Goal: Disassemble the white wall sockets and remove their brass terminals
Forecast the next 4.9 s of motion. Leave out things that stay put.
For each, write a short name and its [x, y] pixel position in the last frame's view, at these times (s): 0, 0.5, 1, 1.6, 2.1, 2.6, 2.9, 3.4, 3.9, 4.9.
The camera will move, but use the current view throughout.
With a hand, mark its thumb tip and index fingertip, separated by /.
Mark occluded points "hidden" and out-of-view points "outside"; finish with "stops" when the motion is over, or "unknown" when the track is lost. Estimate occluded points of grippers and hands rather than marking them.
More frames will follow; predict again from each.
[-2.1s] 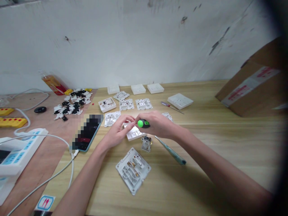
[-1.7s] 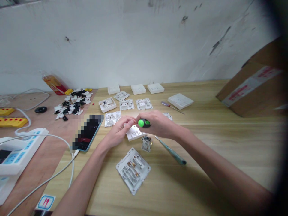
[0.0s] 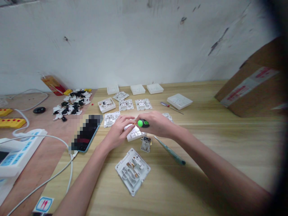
green and black screwdriver: [143, 124] [143, 123] [143, 124] [143, 124] [143, 125] [142, 123] [149, 117] [179, 122] [211, 126] [216, 129]
left hand: [134, 125]/[138, 124] [133, 124]/[135, 119] [134, 126]/[137, 121] [135, 127]/[138, 125] [135, 128]/[138, 124] [134, 129]/[136, 122] [145, 138]/[146, 133] [153, 146]/[153, 141] [150, 145]/[151, 140] [148, 143]/[153, 141]
right hand: [139, 125]/[138, 124] [140, 124]/[138, 124] [140, 126]/[139, 126] [140, 127]/[140, 128] [140, 127]/[140, 128] [139, 125]/[137, 124] [139, 119]/[138, 116] [160, 123]/[159, 121] [180, 125]/[179, 122] [182, 128]/[181, 125]

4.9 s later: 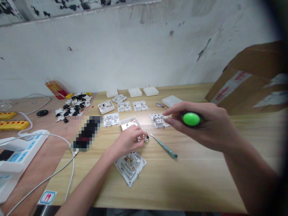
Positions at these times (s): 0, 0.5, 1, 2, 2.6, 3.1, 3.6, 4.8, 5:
green and black screwdriver: [190, 119] [199, 117] [200, 116] hidden [178, 127] [175, 130] hidden [116, 147] [117, 149]
small brass terminal: hidden [136, 138] [125, 160] [124, 161] [125, 167] [125, 168] [124, 170] hidden hidden
left hand: [144, 139]/[148, 137] [136, 139]/[138, 139] [121, 162]/[125, 158] [124, 163]/[126, 161] [125, 171]/[126, 172] [123, 172]/[126, 172] [123, 175]/[125, 169] [122, 171]/[124, 168] [121, 170]/[124, 169]
right hand: [167, 120]/[166, 118] [172, 119]/[172, 113] [170, 117]/[176, 114] unknown

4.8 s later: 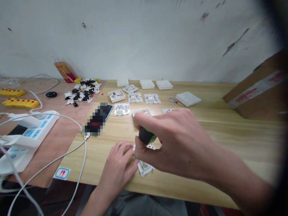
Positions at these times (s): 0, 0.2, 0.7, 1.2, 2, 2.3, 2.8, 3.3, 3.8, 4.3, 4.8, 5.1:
green and black screwdriver: [146, 135] [147, 137] [150, 135] [147, 123] [148, 123] [150, 123] [151, 123] [154, 123] [173, 117] [212, 110] [216, 115] [213, 117]
large white socket plate with brass terminals: [144, 160] [146, 160] [149, 159] [148, 154] [148, 155] [150, 155] [152, 154] [154, 154] [154, 152] stops
left hand: [135, 159]/[137, 157] [135, 158]/[137, 158] [136, 155]/[139, 155] [138, 148]/[141, 146] [146, 145]/[144, 140] [140, 146]/[142, 145] [143, 145]/[144, 144] [148, 146]/[147, 143] [145, 146]/[144, 147] [146, 123]/[148, 119] [144, 146]/[143, 146] [144, 146]/[143, 146]
right hand: [140, 137]/[143, 134] [136, 135]/[149, 140] [144, 140]/[146, 144] [142, 125]/[124, 113] [134, 119]/[130, 117] [134, 120]/[130, 119] [137, 120]/[131, 119] [141, 120]/[134, 118] [161, 104]/[156, 104] [205, 89]/[202, 89] [210, 95]/[208, 96] [207, 98]/[205, 98]

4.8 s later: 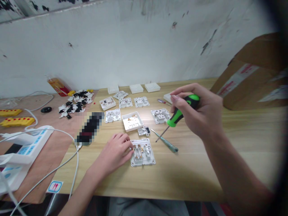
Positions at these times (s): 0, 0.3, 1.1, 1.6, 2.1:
green and black screwdriver: [179, 113] [179, 115] [179, 118] [199, 129] [184, 138]
right hand: [172, 97]/[172, 97] [172, 100]/[172, 99] [171, 105]/[171, 103] [196, 129]/[199, 124] [185, 140]/[180, 136]

